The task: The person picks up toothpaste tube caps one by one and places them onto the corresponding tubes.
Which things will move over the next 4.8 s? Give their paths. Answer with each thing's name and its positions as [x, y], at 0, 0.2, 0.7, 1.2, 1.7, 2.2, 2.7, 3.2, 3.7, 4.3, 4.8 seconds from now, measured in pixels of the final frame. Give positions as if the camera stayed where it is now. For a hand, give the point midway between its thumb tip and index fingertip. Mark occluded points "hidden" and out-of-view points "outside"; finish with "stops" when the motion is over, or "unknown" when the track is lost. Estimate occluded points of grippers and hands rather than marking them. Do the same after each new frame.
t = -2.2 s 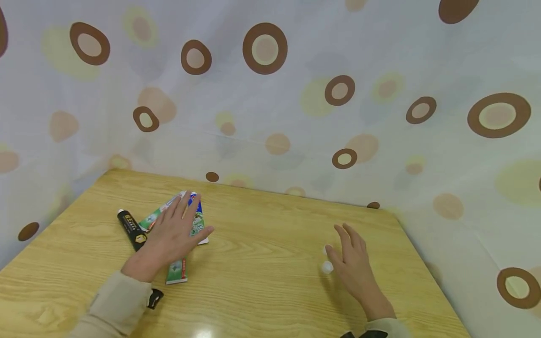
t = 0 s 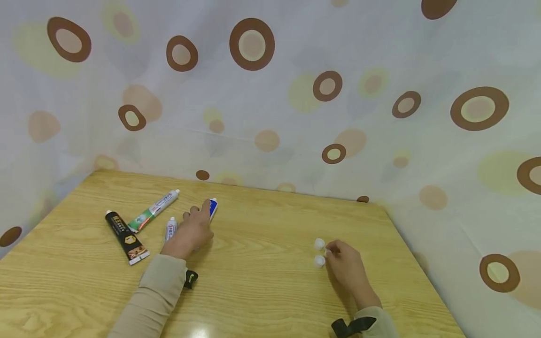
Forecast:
blue, green and white toothpaste tube: [207, 214] [206, 214] [203, 208] [209, 205] [222, 205] [233, 209] [242, 219] [248, 225] stops
small white cap: [327, 252] [328, 252] [328, 251] [329, 251] [330, 240] [301, 226] [294, 226] [290, 225] [288, 227] stops
left hand: [217, 214] [218, 211] [215, 203] [222, 200] [233, 205] [241, 209] [247, 220] [252, 225] stops
right hand: [330, 246] [331, 245] [332, 246] [334, 244] [332, 234] [305, 220] [296, 222] [295, 223] stops

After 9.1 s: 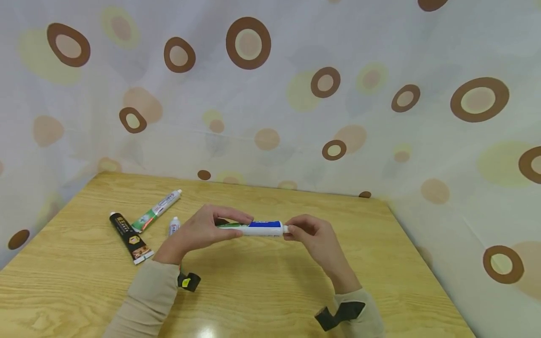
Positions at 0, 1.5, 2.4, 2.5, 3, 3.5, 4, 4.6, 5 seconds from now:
blue, green and white toothpaste tube: [251, 228] [252, 230] [253, 229] [253, 228] [257, 217] [263, 204] [262, 205] [256, 210] [256, 208]
small white cap: [286, 229] [286, 231] [287, 229] [287, 229] [290, 217] [294, 206] [291, 205] [283, 210] [282, 210]
left hand: [255, 226] [257, 227] [256, 227] [256, 226] [259, 216] [264, 206] [261, 206] [255, 210] [255, 208]
right hand: [292, 224] [292, 225] [292, 224] [292, 224] [296, 213] [300, 202] [296, 201] [290, 208] [289, 207]

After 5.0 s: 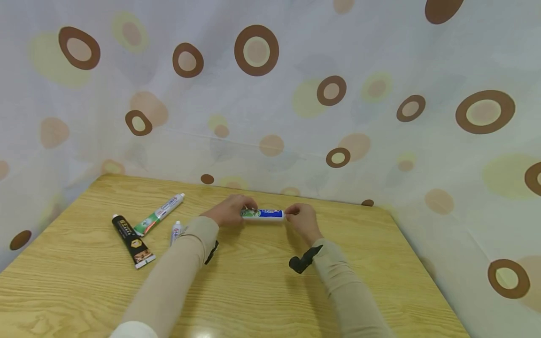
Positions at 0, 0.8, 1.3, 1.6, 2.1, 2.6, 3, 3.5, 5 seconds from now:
white and green toothpaste tube: [176, 237] [176, 237] [176, 237] [176, 237] [176, 237] [176, 237] [176, 237] [176, 237] [188, 242]
left hand: [258, 214] [254, 212] [251, 208] [248, 201] [236, 194] [218, 200] [203, 212] [200, 226] [202, 234]
right hand: [292, 213] [289, 214] [297, 208] [309, 204] [328, 210] [337, 222] [337, 230] [334, 241] [326, 264]

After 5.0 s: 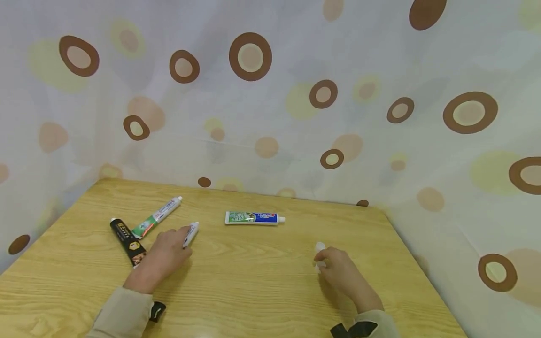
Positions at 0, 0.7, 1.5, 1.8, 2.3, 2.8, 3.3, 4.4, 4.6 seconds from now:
white and green toothpaste tube: [185, 241] [187, 234] [197, 228] [201, 227] [206, 225] [215, 226] [228, 224] [248, 233] [249, 233]
wide white cap: [320, 266] [319, 265] [318, 259] [318, 257] [317, 249] [308, 242] [295, 235] [281, 233] [280, 234]
left hand: [199, 235] [204, 227] [209, 226] [212, 228] [216, 226] [225, 223] [234, 223] [248, 230] [249, 231]
right hand: [321, 262] [321, 261] [320, 253] [319, 250] [317, 241] [310, 235] [298, 231] [287, 229] [286, 229]

